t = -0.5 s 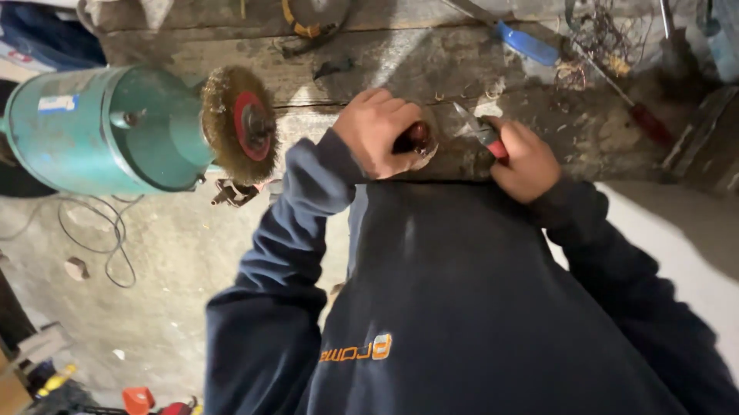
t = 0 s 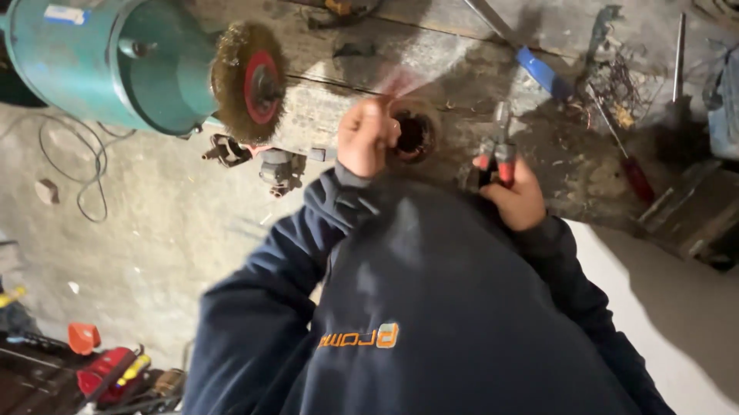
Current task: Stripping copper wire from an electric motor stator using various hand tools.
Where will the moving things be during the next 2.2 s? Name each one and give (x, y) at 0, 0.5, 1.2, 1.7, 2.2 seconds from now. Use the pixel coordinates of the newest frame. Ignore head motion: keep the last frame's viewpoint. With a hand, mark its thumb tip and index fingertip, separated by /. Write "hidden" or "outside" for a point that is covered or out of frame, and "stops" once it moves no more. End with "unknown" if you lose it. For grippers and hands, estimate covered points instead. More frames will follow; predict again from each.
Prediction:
red and black handled pliers: (500, 150) (449, 154) (512, 165) (452, 196) (431, 185)
bundle of copper wire: (394, 92) (375, 142) (395, 177) (388, 103) (386, 95)
round motor stator: (410, 133) (404, 145) (410, 136) (416, 147) (410, 142)
left hand: (383, 113)/(385, 137) (364, 164)/(380, 143) (425, 213)/(436, 192) (396, 133)/(406, 144) (394, 134)/(396, 147)
right hand: (483, 190)/(483, 155) (433, 170)/(444, 125) (480, 185)/(488, 177) (442, 214)/(469, 182) (435, 200)/(455, 174)

